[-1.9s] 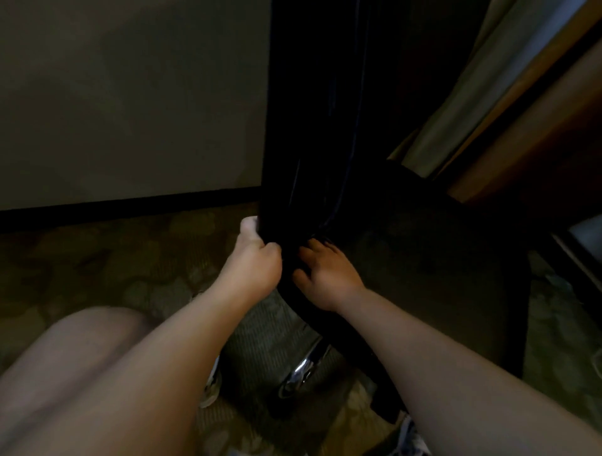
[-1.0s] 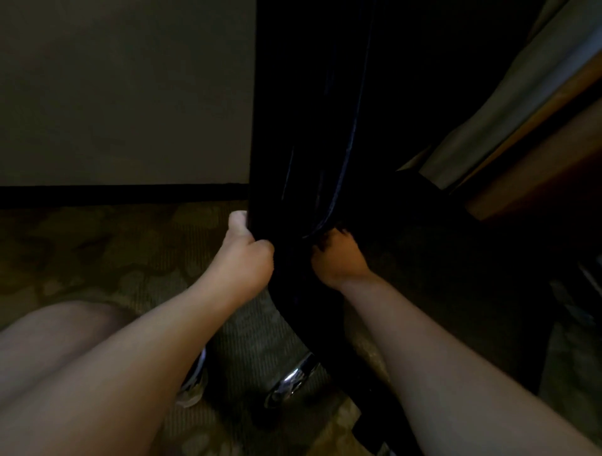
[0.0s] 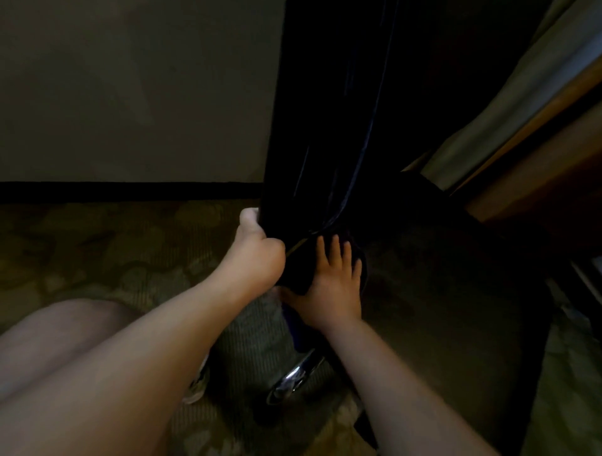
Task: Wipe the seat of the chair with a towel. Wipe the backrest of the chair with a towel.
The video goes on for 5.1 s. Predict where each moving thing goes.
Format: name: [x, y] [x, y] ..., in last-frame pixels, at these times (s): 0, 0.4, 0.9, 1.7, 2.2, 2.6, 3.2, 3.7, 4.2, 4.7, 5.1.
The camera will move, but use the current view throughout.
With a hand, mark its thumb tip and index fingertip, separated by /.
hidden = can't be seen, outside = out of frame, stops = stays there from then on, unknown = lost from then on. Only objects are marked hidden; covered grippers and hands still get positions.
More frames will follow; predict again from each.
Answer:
black office chair: [376, 207] [368, 187] [384, 224] [375, 230] [368, 221] [406, 263] outside [550, 412] [564, 428] outside outside
purple towel: [301, 310] [304, 307] [307, 303] outside [468, 423] [335, 436] outside outside outside outside outside
left hand: [270, 247]/[265, 210] [270, 246]/[271, 213] [265, 249]/[252, 217] [260, 286]/[238, 250] [268, 335]/[259, 293] [292, 386]/[290, 340] unknown
right hand: [273, 286]/[320, 235] [335, 223]/[357, 196] [292, 324]/[302, 274] [519, 455]/outside [462, 407]/[488, 407] [397, 392]/[381, 379] outside/[431, 409] [409, 431]/[412, 388] [425, 448]/[453, 436] outside [426, 449]/[448, 447]

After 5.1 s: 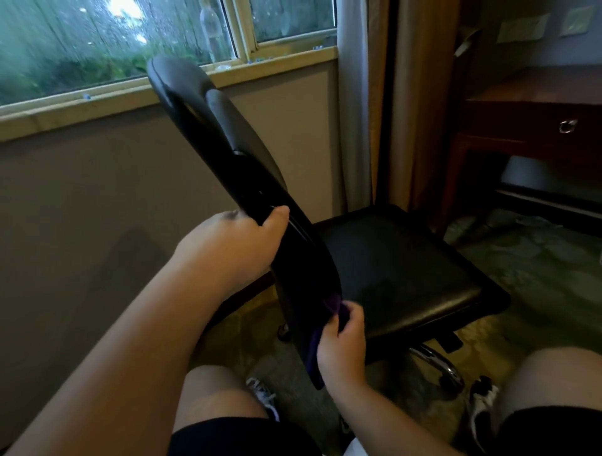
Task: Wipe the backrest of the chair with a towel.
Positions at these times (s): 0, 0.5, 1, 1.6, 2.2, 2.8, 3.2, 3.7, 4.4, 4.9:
black office chair: [320, 259] [362, 260] [321, 262] [342, 257] [346, 256] [345, 253] [346, 257] [338, 254] [328, 245] [297, 241]
purple towel: [322, 334] [318, 238] [321, 335] [278, 176] [296, 225] [287, 216] [291, 203] [269, 229] [256, 272] [288, 290]
left hand: [270, 219]/[239, 234] [267, 223]/[260, 182] [294, 193]/[251, 219] [223, 121]/[194, 132] [219, 124]/[199, 133] [215, 130]/[196, 133] [214, 128]/[194, 130] [207, 130]/[193, 134] stops
right hand: [331, 308]/[333, 300] [310, 227]/[318, 220] [339, 290]/[339, 287] [260, 159]/[261, 159] [283, 217]/[280, 209] [271, 210]/[270, 199] [274, 193]/[267, 187] [254, 223]/[255, 211] [220, 152]/[221, 142] [282, 280]/[278, 272]

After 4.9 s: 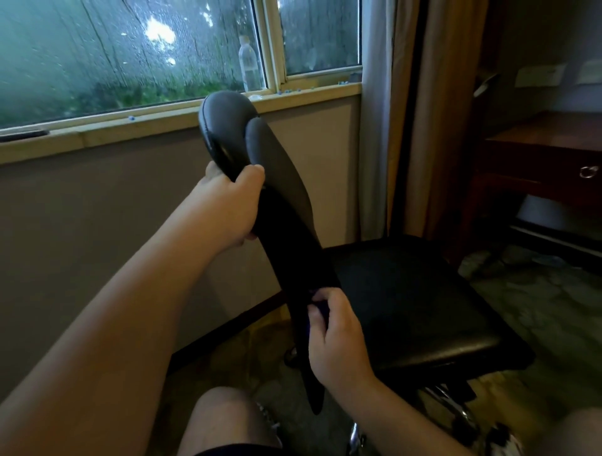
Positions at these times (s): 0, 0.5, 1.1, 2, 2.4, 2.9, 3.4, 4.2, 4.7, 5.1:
black office chair: [329, 273] [364, 284] [332, 273] [330, 281] [330, 271] [324, 272] [333, 272] [331, 274] [327, 275] [327, 269]
purple towel: [316, 320] [291, 307] [316, 361] [321, 358] [340, 298] [336, 286] [324, 370] [328, 372] [351, 324] [320, 301]
left hand: [255, 164]/[239, 164] [253, 166]/[235, 168] [256, 166]/[240, 165] [251, 168]/[238, 175] [252, 166]/[240, 174] [251, 167]/[244, 179] [256, 164]/[245, 171] [256, 164]/[248, 175] [248, 164]/[240, 172] [248, 164]/[240, 175]
right hand: [310, 309]/[308, 301] [281, 215]/[284, 202] [317, 301]/[321, 290] [316, 351]/[315, 342] [333, 289]/[330, 283] [330, 289]/[330, 288] [358, 311]/[348, 309] [353, 303]/[344, 308] [345, 314]/[341, 318] [311, 291]/[312, 289]

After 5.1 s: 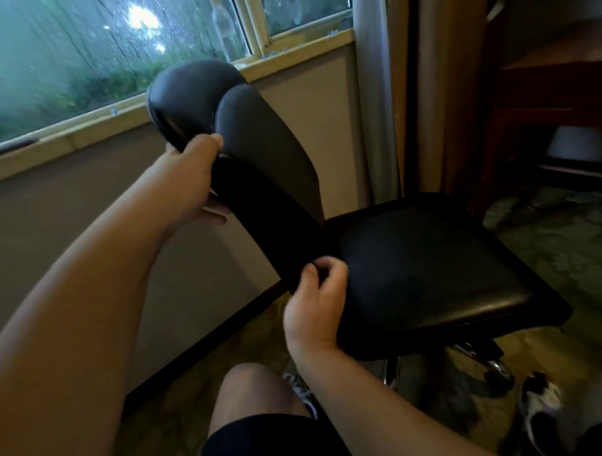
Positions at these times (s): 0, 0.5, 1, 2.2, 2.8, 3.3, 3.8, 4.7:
black office chair: [325, 240] [340, 242] [326, 245] [314, 229] [316, 227] [316, 230] [335, 241] [292, 222]
purple towel: [322, 274] [284, 195] [326, 314] [304, 316] [312, 270] [324, 292] [284, 283] [321, 252]
left hand: [218, 137]/[217, 152] [220, 140]/[216, 154] [215, 138]/[217, 153] [201, 133]/[213, 147] [203, 136]/[218, 158] [206, 135]/[219, 159] [209, 141]/[214, 160] [194, 32]/[176, 86]
right hand: [312, 264]/[312, 262] [271, 224]/[271, 210] [315, 305]/[314, 296] [319, 285]/[323, 273] [288, 295]/[288, 289] [313, 294]/[314, 282] [283, 272]/[277, 247] [300, 168]/[307, 105]

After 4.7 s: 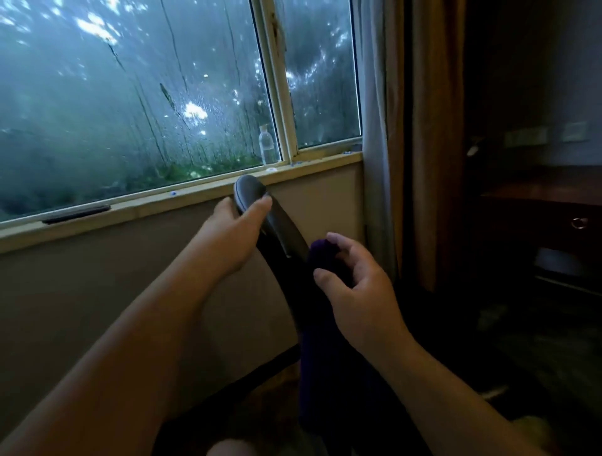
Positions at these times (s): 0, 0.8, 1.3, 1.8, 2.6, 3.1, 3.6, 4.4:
black office chair: [306, 301] [284, 294] [282, 292] [263, 272] [288, 298] [265, 281] [272, 296] [285, 270]
purple towel: [325, 324] [290, 217] [282, 228] [274, 240] [276, 247] [278, 252] hidden hidden
left hand: [271, 194]/[244, 204] [245, 193]/[240, 181] [239, 193]/[237, 179] [239, 195]/[238, 182] stops
right hand: [317, 268]/[325, 232] [270, 226]/[261, 202] [258, 224]/[248, 202] [257, 266]/[249, 221] [256, 231]/[243, 211] [262, 273]/[245, 235] [257, 233]/[251, 201] [261, 201]/[252, 198]

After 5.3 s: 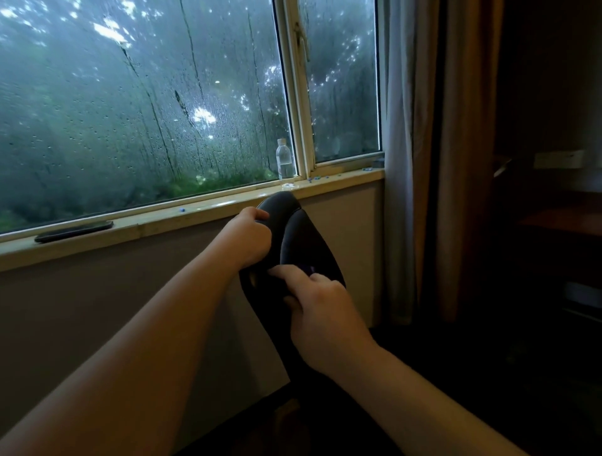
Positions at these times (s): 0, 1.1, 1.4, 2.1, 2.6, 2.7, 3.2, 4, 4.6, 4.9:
black office chair: [292, 353] [297, 349] [280, 323] [307, 286] [309, 289] [328, 273] [306, 283] [313, 252] stops
purple towel: [313, 271] [297, 275] [292, 277] [302, 201] [308, 216] [300, 240] [260, 291] [352, 187] [348, 198] [361, 182]
left hand: [261, 231]/[267, 213] [258, 248]/[275, 243] [252, 236]/[263, 231] [263, 212]/[267, 208] [263, 210]/[275, 205] [263, 208]/[274, 201] [270, 201]/[270, 201] [299, 185]/[286, 189] stops
right hand: [286, 299]/[268, 264] [312, 355]/[285, 307] [287, 305]/[261, 272] [308, 213]/[295, 195] [283, 230]/[270, 216] [259, 258]/[246, 240] [290, 223]/[287, 211] [356, 192]/[349, 184] [324, 199]/[316, 190] [362, 192]/[361, 178]

